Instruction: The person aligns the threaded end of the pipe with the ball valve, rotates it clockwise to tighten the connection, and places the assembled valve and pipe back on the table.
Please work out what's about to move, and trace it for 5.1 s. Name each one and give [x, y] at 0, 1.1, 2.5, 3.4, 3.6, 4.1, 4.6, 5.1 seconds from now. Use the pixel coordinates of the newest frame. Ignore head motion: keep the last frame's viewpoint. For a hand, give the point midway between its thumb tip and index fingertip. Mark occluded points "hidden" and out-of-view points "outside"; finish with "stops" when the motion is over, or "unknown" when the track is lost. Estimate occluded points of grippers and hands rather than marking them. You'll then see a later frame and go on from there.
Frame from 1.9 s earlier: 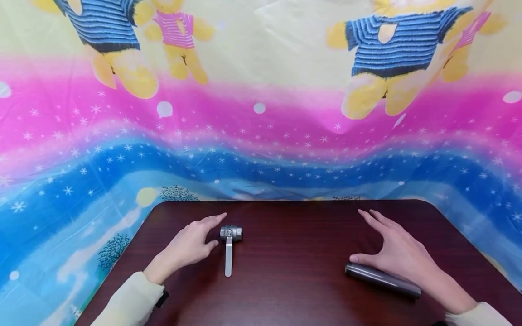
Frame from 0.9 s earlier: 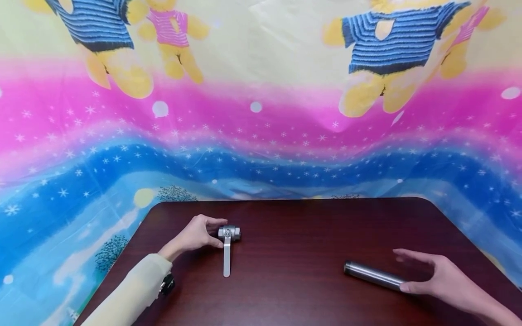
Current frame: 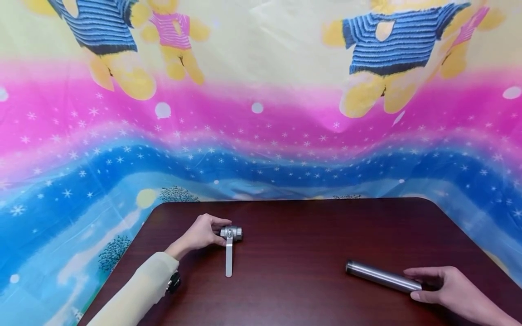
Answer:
metal ball valve with lever handle: [231, 237] [231, 237] [238, 231] [251, 230] [253, 229] [256, 229] stops
threaded steel pipe: [384, 278] [384, 277] [375, 261] [334, 233] [328, 231] [314, 229] [306, 227] [305, 228]
left hand: [231, 234] [232, 235] [239, 230] [251, 228] [252, 227] [257, 227] stops
right hand: [410, 283] [404, 283] [395, 260] [354, 233] [348, 230] [334, 228] [327, 227] [326, 227]

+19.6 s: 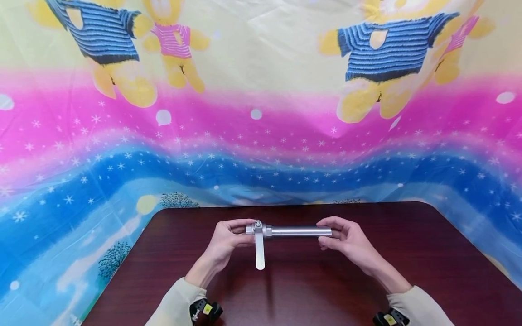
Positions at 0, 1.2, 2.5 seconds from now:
metal ball valve with lever handle: [259, 235] [258, 235] [258, 250]
threaded steel pipe: [300, 232] [299, 233] [296, 252]
left hand: [259, 231] [258, 232] [260, 250]
right hand: [321, 233] [321, 233] [317, 256]

